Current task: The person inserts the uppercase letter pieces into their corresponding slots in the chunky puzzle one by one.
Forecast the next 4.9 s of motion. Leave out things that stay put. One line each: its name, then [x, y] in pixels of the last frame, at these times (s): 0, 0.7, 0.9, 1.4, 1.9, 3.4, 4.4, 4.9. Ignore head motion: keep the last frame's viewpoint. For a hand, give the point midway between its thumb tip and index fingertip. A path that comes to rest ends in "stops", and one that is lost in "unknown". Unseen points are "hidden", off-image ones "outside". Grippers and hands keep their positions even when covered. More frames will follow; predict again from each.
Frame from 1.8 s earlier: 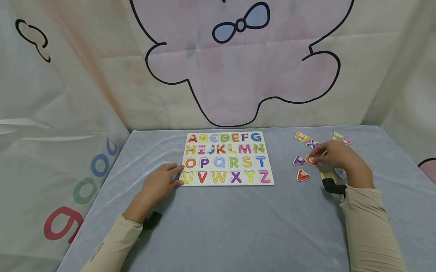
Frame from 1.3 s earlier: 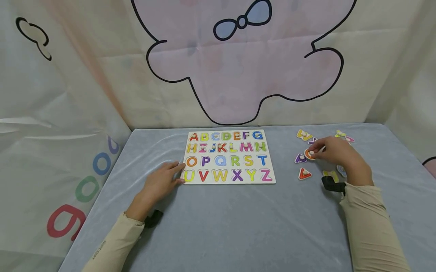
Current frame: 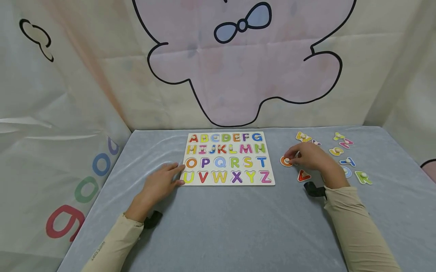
orange letter O piece: [287, 161] [264, 157] [239, 158] [198, 161] [191, 162] stops
purple letter P piece: [300, 161] [300, 161] [300, 161] [300, 161] [300, 161] [298, 158] [271, 157] [209, 160]
right hand: [290, 162] [266, 158] [241, 159] [200, 162] [192, 163] [301, 161] [275, 157] [213, 161]

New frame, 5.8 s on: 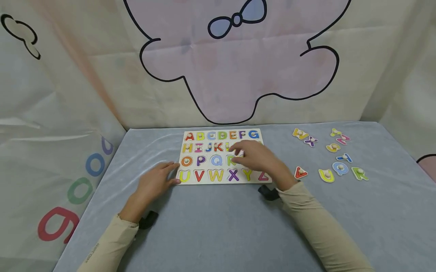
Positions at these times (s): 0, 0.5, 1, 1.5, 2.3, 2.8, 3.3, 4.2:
light blue letter Q piece: [340, 168] [340, 168] [340, 168] [338, 168] [303, 158] [297, 157] [236, 157] [216, 160]
right hand: [234, 157] [341, 159] unknown

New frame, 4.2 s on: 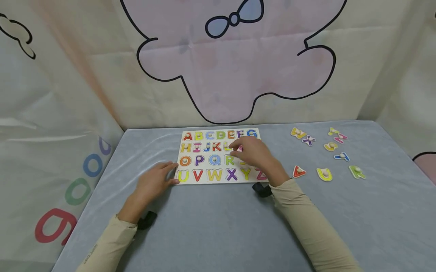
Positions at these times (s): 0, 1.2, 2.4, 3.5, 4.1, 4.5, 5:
green letter R piece: [357, 172] [356, 172] [317, 159] [277, 158] [238, 160] [229, 159] [229, 160]
right hand: [233, 152] [364, 171] [321, 159] [280, 158] [239, 161] [231, 159] [234, 157]

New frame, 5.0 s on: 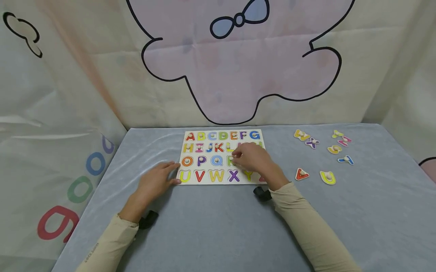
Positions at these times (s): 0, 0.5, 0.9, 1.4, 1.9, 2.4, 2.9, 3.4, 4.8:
yellow letter S piece: [334, 150] [334, 150] [334, 150] [333, 149] [312, 147] [298, 154] [297, 153] [267, 157] [245, 160]
right hand: [237, 158] [289, 143] [339, 145] [341, 149] [318, 147] [302, 154] [301, 154] [272, 157] [317, 143]

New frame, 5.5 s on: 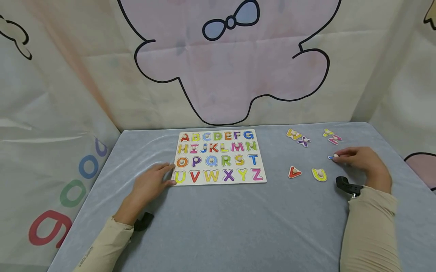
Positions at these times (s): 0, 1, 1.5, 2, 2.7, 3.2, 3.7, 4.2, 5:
blue letter T piece: [334, 157] [303, 153] [299, 151] [290, 150] [255, 158] stops
yellow letter U piece: [319, 175] [319, 175] [319, 175] [319, 175] [319, 175] [319, 175] [319, 175] [319, 175] [307, 158]
right hand: [340, 156] [308, 154] [303, 154] [295, 152] [262, 159] [260, 160] [321, 160] [326, 177] [311, 159]

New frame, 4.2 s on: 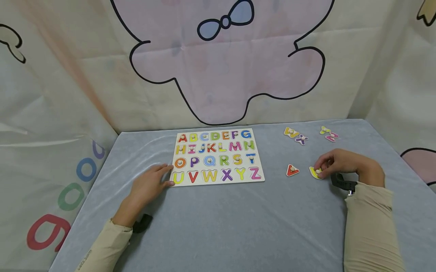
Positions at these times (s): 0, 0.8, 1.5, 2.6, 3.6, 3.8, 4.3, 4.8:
yellow letter U piece: [316, 172] [304, 156] [296, 151] [177, 176] stops
red letter V piece: [292, 171] [292, 171] [292, 171] [292, 171] [292, 171] [292, 171] [290, 167] [283, 161]
right hand: [323, 174] [308, 157] [297, 152] [180, 177] [265, 162] [286, 167] [295, 169] [287, 160]

